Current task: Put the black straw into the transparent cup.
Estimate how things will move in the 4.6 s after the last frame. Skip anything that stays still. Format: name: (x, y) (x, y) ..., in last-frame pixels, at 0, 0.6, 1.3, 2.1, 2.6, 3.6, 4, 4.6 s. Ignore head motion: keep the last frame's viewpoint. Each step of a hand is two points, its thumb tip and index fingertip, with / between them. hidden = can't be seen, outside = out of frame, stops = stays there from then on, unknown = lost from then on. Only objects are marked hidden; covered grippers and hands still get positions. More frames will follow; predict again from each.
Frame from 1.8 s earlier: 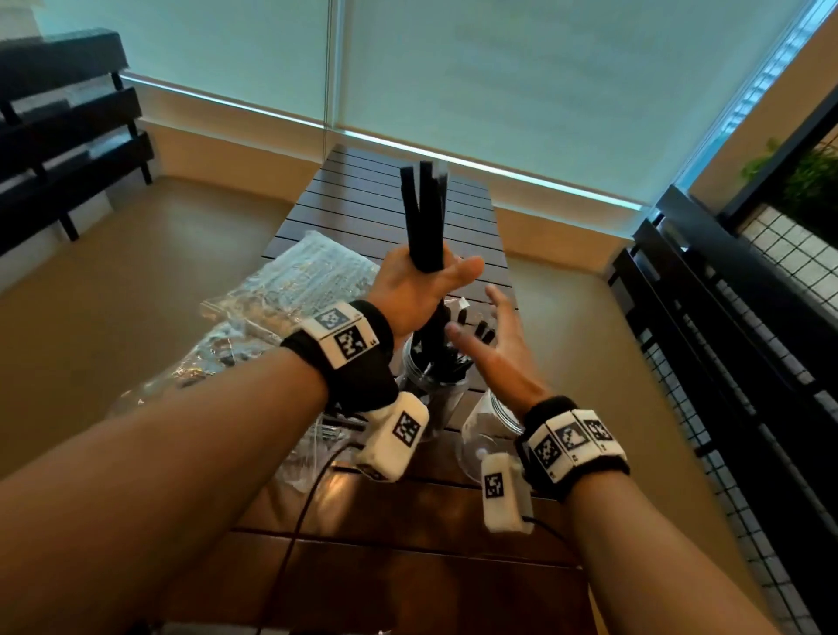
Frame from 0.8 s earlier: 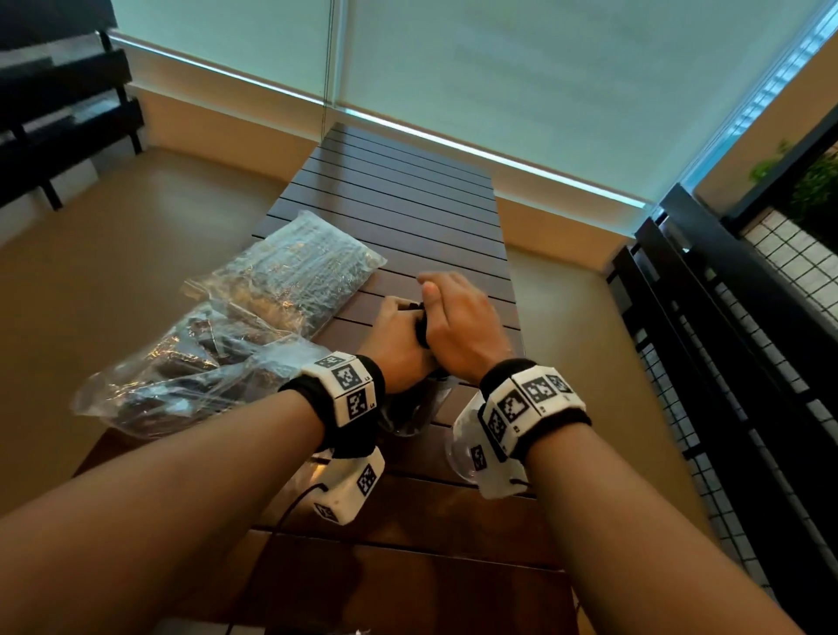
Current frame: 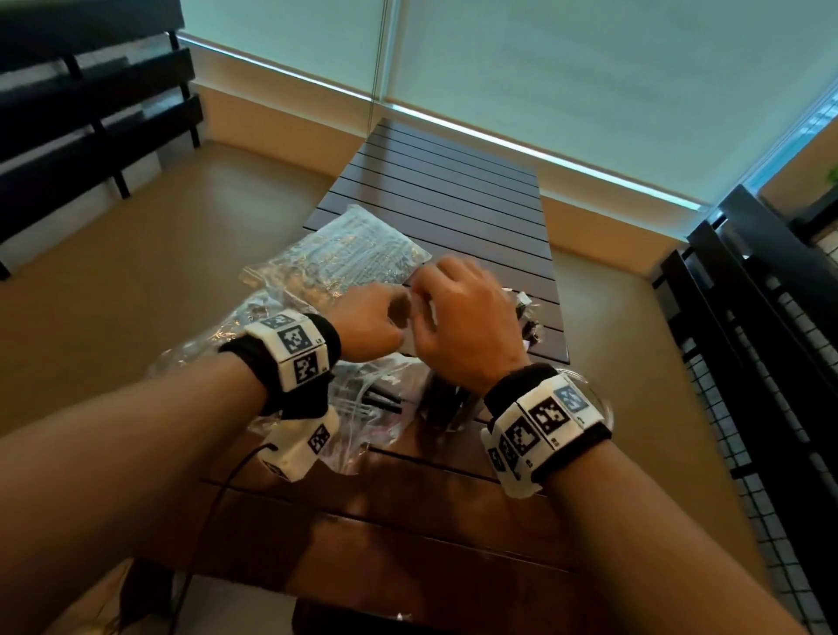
bunch of black straws: hidden hidden hidden (402, 361) (447, 238) (474, 199) (464, 239) (459, 258)
open clear plastic bag: (308, 386) (251, 376) (264, 381) (292, 381) (319, 397) stops
left hand: (398, 335)/(411, 316) (255, 393)/(269, 340) (267, 399)/(279, 346) (283, 394)/(280, 371) (415, 316)/(427, 263) (550, 184)/(502, 207) (521, 208)/(481, 228) (512, 231)/(476, 247)
right hand: (412, 293)/(415, 292) (352, 395)/(356, 405) (326, 425)/(326, 412) (428, 370)/(452, 363) (444, 277)/(468, 276) (466, 312)/(477, 280) (457, 363)/(521, 281) (483, 315)/(509, 298)

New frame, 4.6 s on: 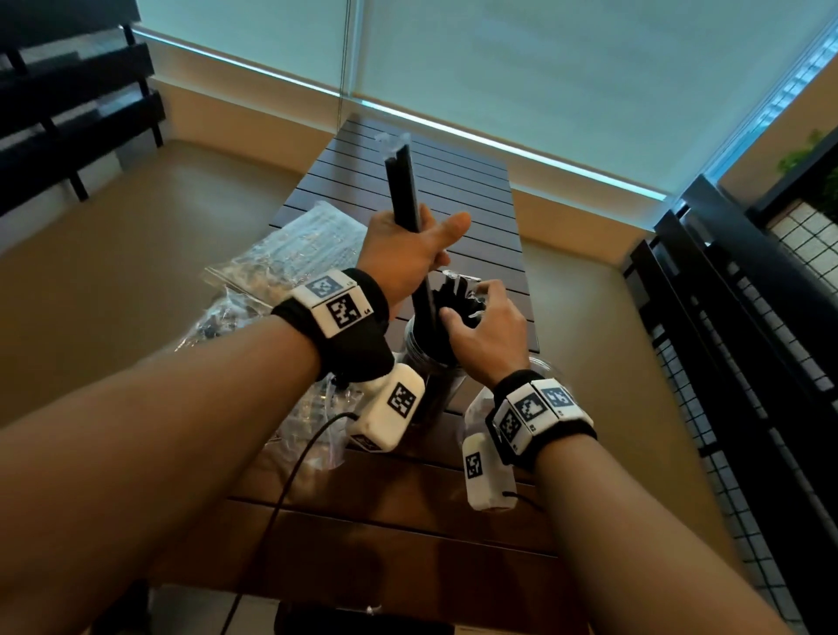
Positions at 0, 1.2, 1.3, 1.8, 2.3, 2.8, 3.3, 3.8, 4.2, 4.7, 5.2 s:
bunch of black straws: (414, 249) (424, 327) hidden hidden hidden hidden hidden hidden hidden hidden hidden
bunch of black straws: hidden hidden hidden hidden hidden hidden hidden hidden (318, 385) (427, 284) (354, 223)
open clear plastic bag: (249, 354) (249, 354) (249, 354) (249, 354) (249, 354) (202, 388) (210, 385) (237, 386) (251, 381) (266, 374) (226, 346)
left hand: (465, 220)/(430, 237) (455, 370)/(416, 273) (459, 367)/(427, 287) (455, 380)/(442, 325) (334, 329)/(342, 298) (222, 384)/(203, 361) (224, 414)/(222, 350) (245, 413)/(243, 349) (254, 405)/(244, 349) (255, 408)/(244, 365) (376, 170)/(371, 188)
right hand: (445, 306)/(471, 289) (429, 292)/(425, 293) (429, 297)/(453, 257) (424, 300)/(459, 264) (358, 292)/(362, 292) (345, 416)/(330, 407) (295, 404)/(313, 401) (310, 428)/(317, 417) (337, 391)/(344, 378) (455, 292)/(470, 286) (368, 274)/(380, 277)

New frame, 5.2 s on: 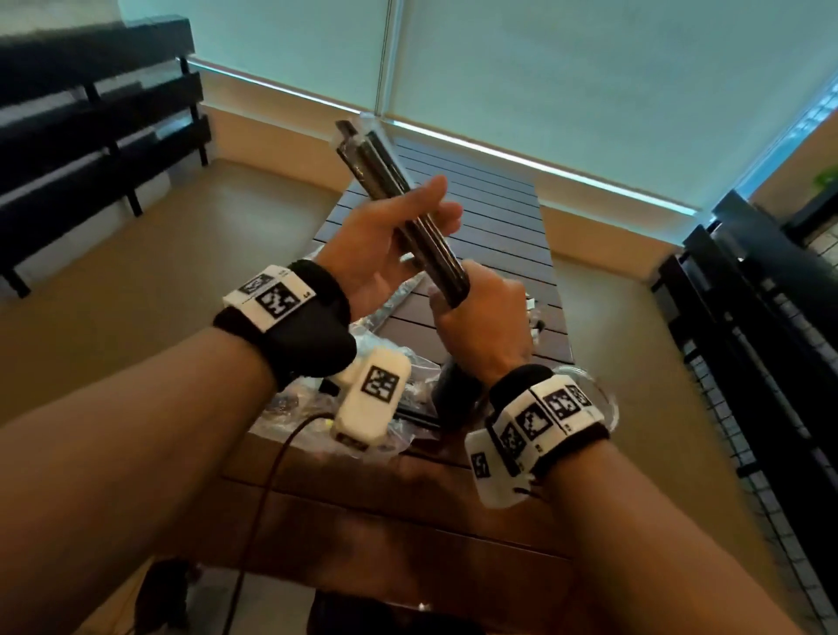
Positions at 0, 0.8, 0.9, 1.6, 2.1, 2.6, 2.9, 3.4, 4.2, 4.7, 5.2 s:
bunch of black straws: (426, 240) (485, 240) (499, 258) (455, 239) (487, 250) (464, 251) (477, 275) (494, 300) hidden hidden hidden
open clear plastic bag: (314, 399) (314, 399) (314, 399) (314, 399) (314, 399) (314, 399) (314, 399) (314, 399) (314, 399) (323, 381) (288, 394)
left hand: (458, 194)/(447, 210) (525, 263)/(502, 267) (527, 276)/(539, 273) (507, 228)/(485, 247) (537, 227)/(516, 250) (508, 213)/(487, 237) (524, 250)/(501, 277) (539, 307)/(493, 240) (498, 328)/(482, 268) (323, 383)/(332, 341) (292, 420)/(303, 382)
right hand: (432, 285)/(441, 289) (621, 176)/(589, 155) (633, 114)/(583, 102) (475, 350)/(536, 281) (476, 343)/(520, 300) (483, 340)/(522, 304) (486, 352)/(515, 304) (480, 354)/(510, 306) (481, 349)/(517, 304) (408, 393)/(406, 388) (363, 410)/(357, 403)

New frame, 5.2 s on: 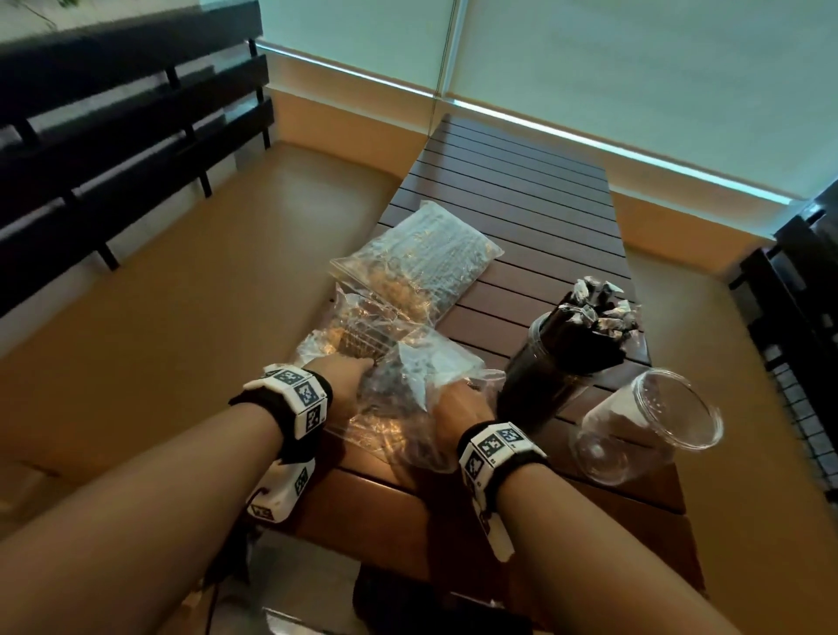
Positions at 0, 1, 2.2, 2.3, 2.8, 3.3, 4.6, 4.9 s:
bunch of black straws: hidden hidden (497, 212) (494, 209) (498, 121) (506, 247) (735, 277) (669, 294)
open clear plastic bag: (373, 380) (376, 380) (373, 347) stops
left hand: (363, 403)/(371, 366) (351, 396)/(358, 383) (560, 249)/(545, 244) (555, 217)/(548, 233) (591, 97)/(558, 129) (530, 267)/(496, 273) (554, 334)/(543, 300) (551, 331)/(559, 329)
right hand: (435, 399)/(426, 391) (445, 387)/(444, 376) (513, 262)/(510, 252) (499, 259)/(498, 246) (479, 314)/(504, 317) (740, 119)/(671, 115) (754, 174)/(779, 196) (671, 214)/(691, 239)

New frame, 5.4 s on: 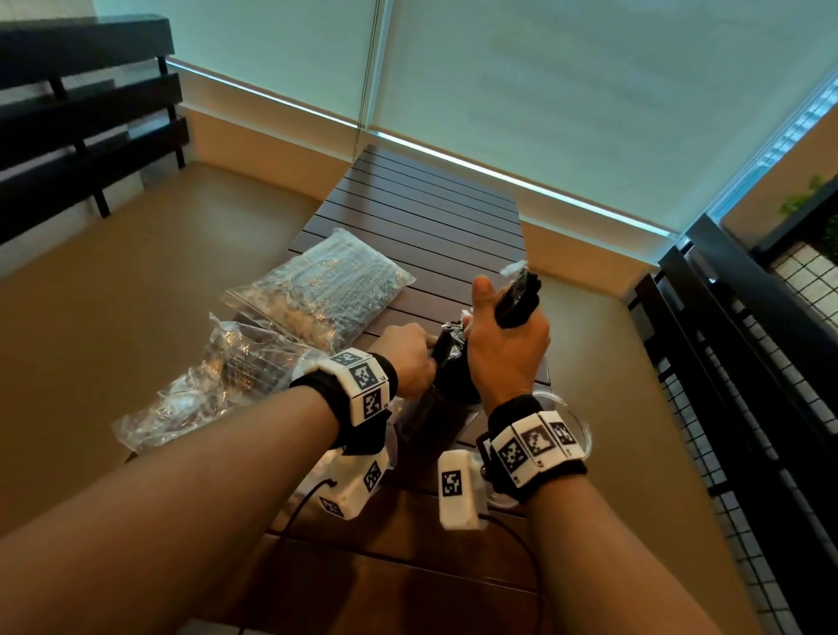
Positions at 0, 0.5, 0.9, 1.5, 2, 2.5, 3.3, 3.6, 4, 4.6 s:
bunch of black straws: (491, 330) (476, 353) hidden hidden hidden hidden hidden hidden hidden hidden
bunch of black straws: hidden hidden hidden hidden hidden hidden (338, 390) (420, 328) (430, 243) (409, 164)
open clear plastic bag: (242, 386) (242, 386) (242, 386) (242, 386) (261, 405) (241, 410) (252, 407) (258, 411) (270, 419) (270, 419)
left hand: (442, 355)/(450, 365) (437, 357)/(447, 362) (432, 356)/(442, 366) (413, 339)/(415, 337) (246, 412)/(241, 379) (224, 436)/(241, 399) (247, 426)/(245, 405) unknown
right hand: (477, 275)/(481, 301) (451, 322)/(474, 333) (474, 288)/(462, 280) (436, 334)/(459, 297) (336, 433)/(334, 434) (333, 434)/(343, 420) (355, 414)/(368, 400) (444, 358)/(454, 346) (441, 295)/(444, 277) (362, 298)/(407, 293)

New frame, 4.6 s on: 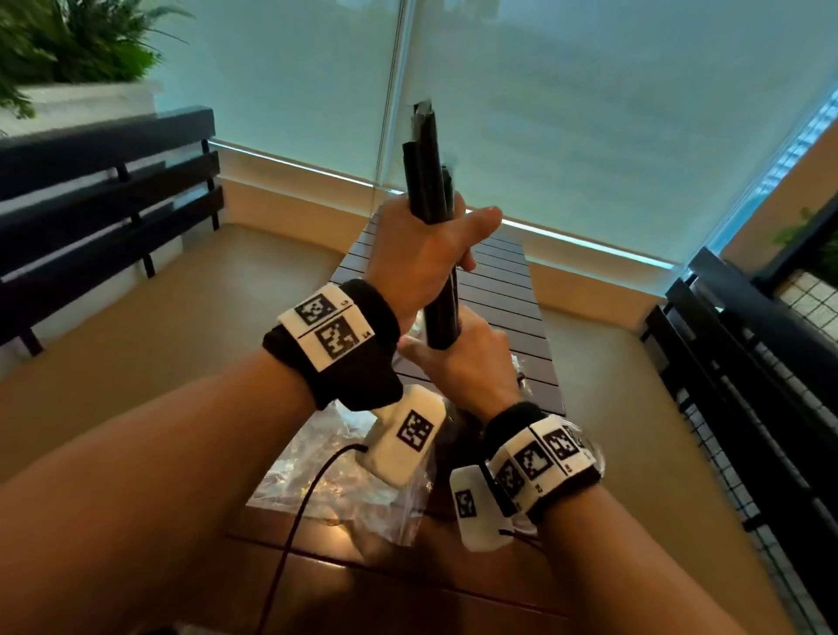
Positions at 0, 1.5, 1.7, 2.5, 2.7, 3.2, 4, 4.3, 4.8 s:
bunch of black straws: (433, 236) (468, 289) (463, 305) (437, 324) (446, 322) (492, 328) (487, 351) (488, 342) hidden
left hand: (495, 217)/(465, 230) (513, 270)/(490, 282) (503, 277)/(484, 286) (460, 280)/(446, 293) (478, 282)/(461, 291) (531, 318)/(510, 324) (525, 346)/(510, 346) (531, 316)/(528, 255) (499, 392)/(498, 353)
right hand: (397, 339)/(432, 333) (455, 404)/(499, 354) (464, 388)/(503, 356) (476, 403)/(503, 351) (457, 399)/(500, 351) (464, 406)/(503, 355) (458, 402)/(502, 358) (455, 407)/(499, 355) (469, 397)/(512, 342)

